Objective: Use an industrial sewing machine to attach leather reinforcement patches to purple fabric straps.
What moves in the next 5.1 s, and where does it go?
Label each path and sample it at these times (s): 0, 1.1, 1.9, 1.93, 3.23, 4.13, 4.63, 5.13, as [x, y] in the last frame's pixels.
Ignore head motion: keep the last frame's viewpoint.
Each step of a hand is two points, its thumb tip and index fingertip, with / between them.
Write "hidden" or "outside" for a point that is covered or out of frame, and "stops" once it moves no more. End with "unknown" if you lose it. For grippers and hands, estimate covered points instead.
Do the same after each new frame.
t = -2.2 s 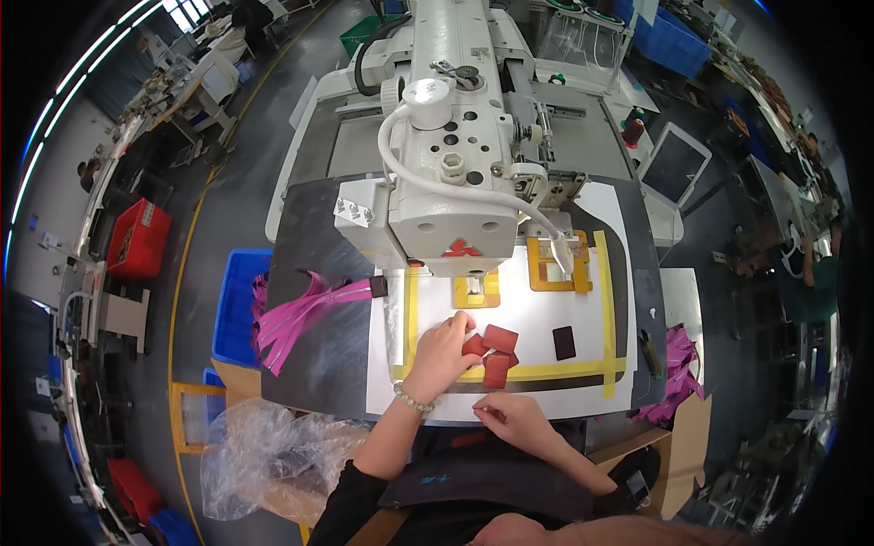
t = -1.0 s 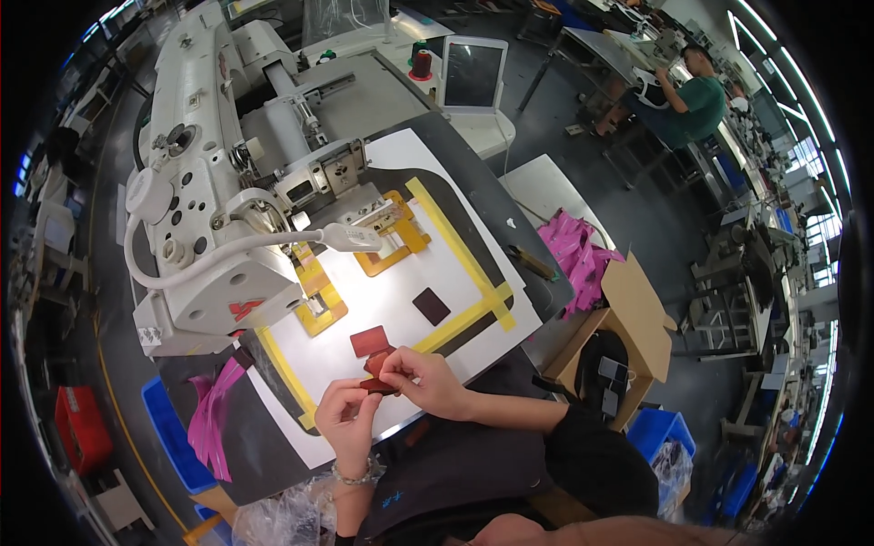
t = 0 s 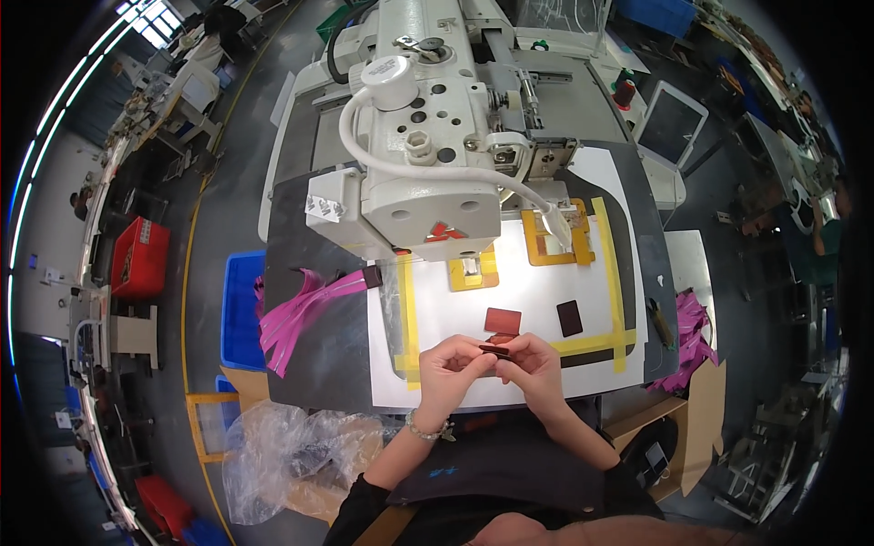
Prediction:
folded red-and-dark-brown leather patch: [494, 351] [512, 320] [512, 320] [512, 320] [518, 323] [498, 360] [495, 348] [497, 343]
purple zipper strap with dark leather end: [322, 295] [381, 337] [409, 354] [408, 355] [327, 305] stops
left hand: [489, 359]/[487, 354] [379, 338]/[388, 332] [413, 374]/[415, 332] [413, 375]/[415, 333] [515, 333]/[517, 314] [496, 369]/[490, 365] [486, 356]/[480, 353] [489, 350]/[483, 352]
right hand: [496, 366]/[502, 354] [531, 350]/[531, 346] [536, 351]/[536, 347] [536, 351]/[536, 347] [523, 353]/[523, 350] [504, 357]/[504, 352] [494, 361]/[500, 348] [499, 354]/[501, 343]

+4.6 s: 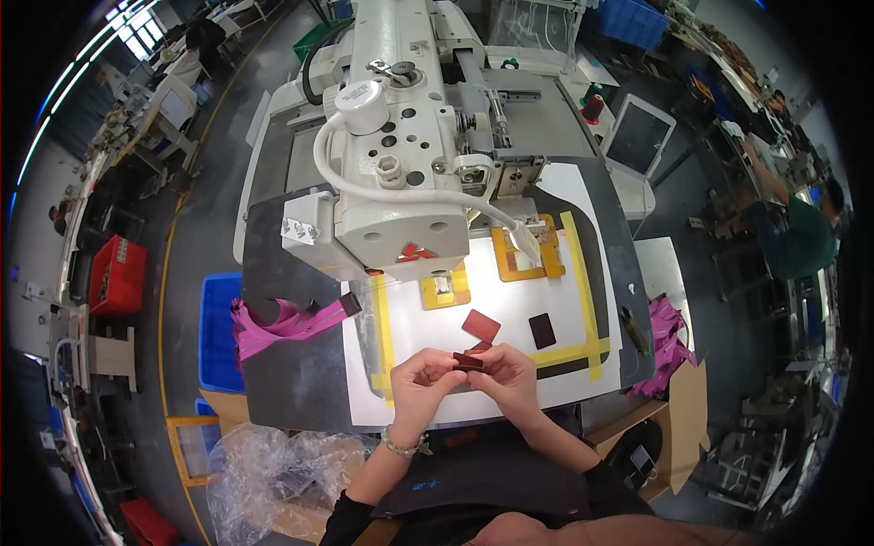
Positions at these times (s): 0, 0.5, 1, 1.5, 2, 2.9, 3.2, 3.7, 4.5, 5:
left hand: [460, 372]/[453, 369] [463, 365]/[456, 367] [461, 361]/[455, 363] [463, 357]/[455, 359] [467, 357]/[462, 363] [472, 354]/[460, 368] [474, 355]/[460, 367] [464, 368]/[453, 375] [453, 364]/[451, 381] [455, 365]/[447, 383]
right hand: [468, 376]/[473, 362] [473, 368]/[474, 358] [473, 362]/[475, 358] [475, 362]/[476, 360] [477, 358]/[478, 356] [479, 355]/[485, 358] [479, 357]/[485, 359] [473, 373]/[482, 376] [463, 376]/[475, 386] [461, 378]/[474, 388]

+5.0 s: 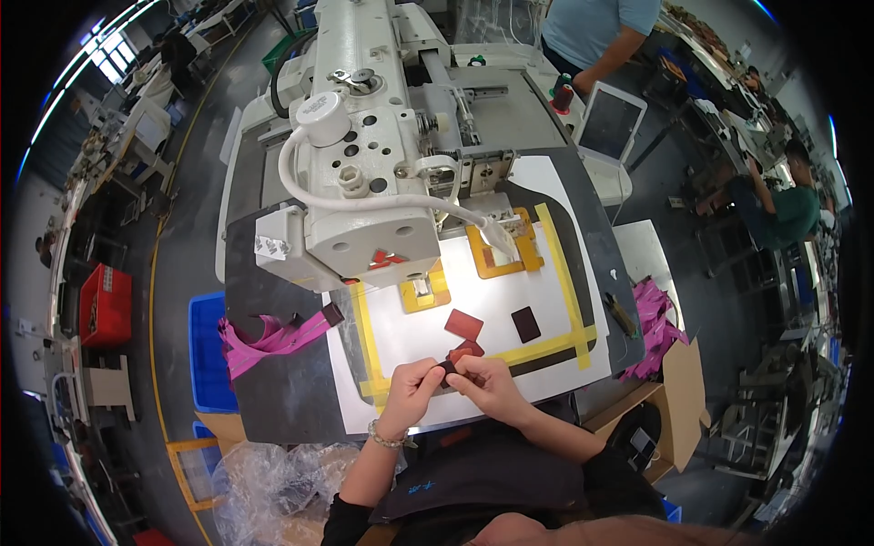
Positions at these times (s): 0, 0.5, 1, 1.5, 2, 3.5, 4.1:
folded red-and-dark-brown leather patch: [447, 370] [435, 357] [427, 283] stops
bunch of purple zipper straps: [654, 322] [654, 322] [654, 322] [654, 322] [654, 322] [654, 322] [629, 320]
left hand: [442, 366]/[435, 384] [434, 358]/[429, 369] [432, 324]/[418, 293] [429, 319]/[423, 292] [423, 323]/[422, 295] [394, 338]/[385, 342] [368, 336]/[364, 341]
right hand: [449, 378]/[463, 387] [440, 356]/[455, 363] [424, 281]/[436, 289] [438, 287]/[445, 283] [454, 303]/[438, 291] [697, 369]/[697, 362] [631, 337]/[640, 355]

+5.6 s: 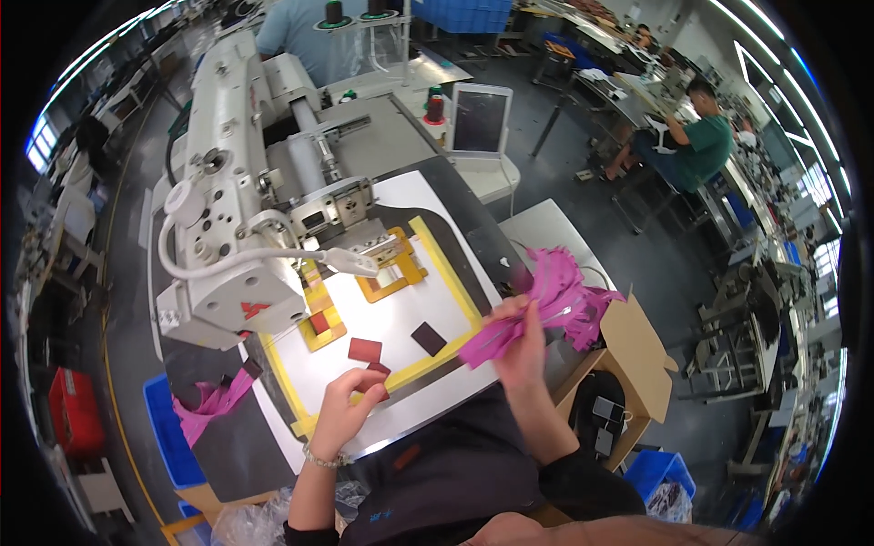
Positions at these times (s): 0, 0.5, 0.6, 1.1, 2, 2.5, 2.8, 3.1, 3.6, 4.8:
bunch of purple zipper straps: [535, 303] [425, 332] [422, 337] [385, 357] [378, 369] [375, 351] stops
single purple zipper strap: hidden hidden hidden hidden [343, 375] [367, 330] [378, 292] [379, 290] [380, 291] [411, 249]
left hand: [380, 387]/[380, 382] [400, 390]/[380, 360] [388, 390]/[374, 357] [352, 408]/[336, 368] [328, 398]/[320, 392] [330, 370]/[328, 361] [382, 347]/[361, 318] [385, 348]/[361, 314] [388, 343]/[358, 314] [348, 373]/[339, 365]
right hand: [535, 303]/[521, 309] [360, 383]/[344, 372] [350, 401]/[332, 389] [417, 375]/[408, 366] [369, 362]/[357, 352] [422, 297]/[412, 285] [431, 275]/[413, 263] [436, 272]/[419, 261] [445, 269]/[426, 263] [349, 318]/[338, 303]

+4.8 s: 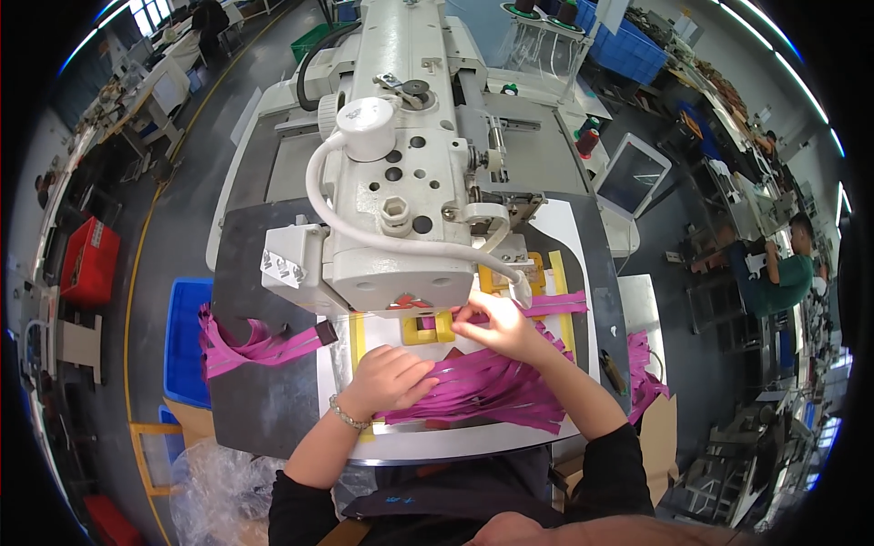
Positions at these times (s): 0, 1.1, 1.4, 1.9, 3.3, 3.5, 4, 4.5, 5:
left hand: [434, 380]/[430, 369] [450, 416]/[451, 370] [447, 412]/[444, 374] [454, 414]/[443, 399] [456, 412]/[446, 392] [459, 413]/[448, 392] [461, 412]/[450, 385] [460, 415]/[447, 396] [460, 418]/[443, 399]
right hand: [460, 325]/[454, 305] [480, 350]/[463, 333] [481, 349]/[467, 334] [489, 341]/[468, 325] [469, 332]/[463, 335] [473, 330]/[467, 327] [484, 340]/[469, 326] [471, 331]/[465, 328] [512, 326]/[496, 318]

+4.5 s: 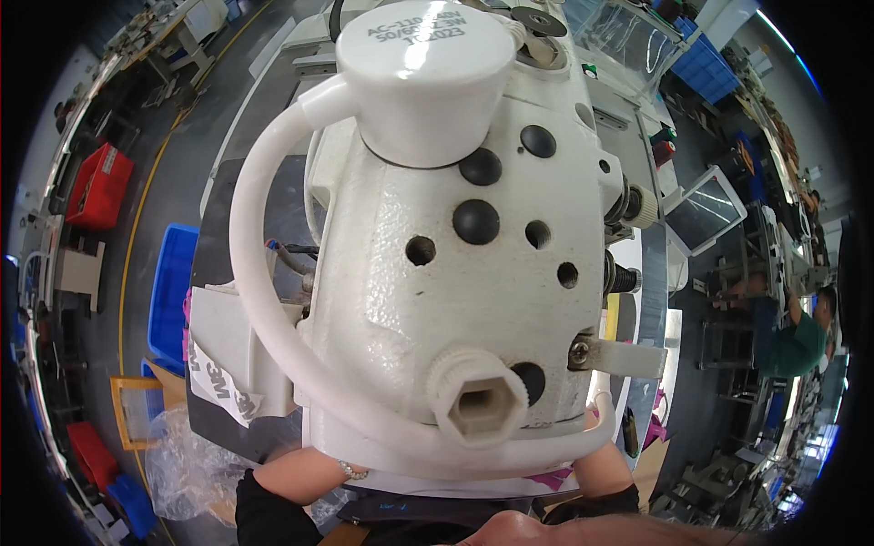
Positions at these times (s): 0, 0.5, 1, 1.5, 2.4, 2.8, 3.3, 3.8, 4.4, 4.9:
left hand: [461, 447]/[450, 418] [460, 449]/[445, 421] [461, 440]/[449, 413] [477, 423]/[468, 393] [466, 418]/[463, 384] [462, 405]/[463, 383] [433, 376]/[435, 356] [419, 372]/[437, 351] [424, 376]/[441, 356] [432, 370]/[448, 343]
right hand: [497, 362]/[489, 354] [540, 349]/[523, 334] [535, 346]/[519, 337] [508, 362]/[494, 340] [507, 384]/[492, 357] [484, 383]/[479, 369] [484, 379]/[475, 357] [483, 381]/[473, 359] [484, 381]/[472, 362] [470, 369]/[464, 346]

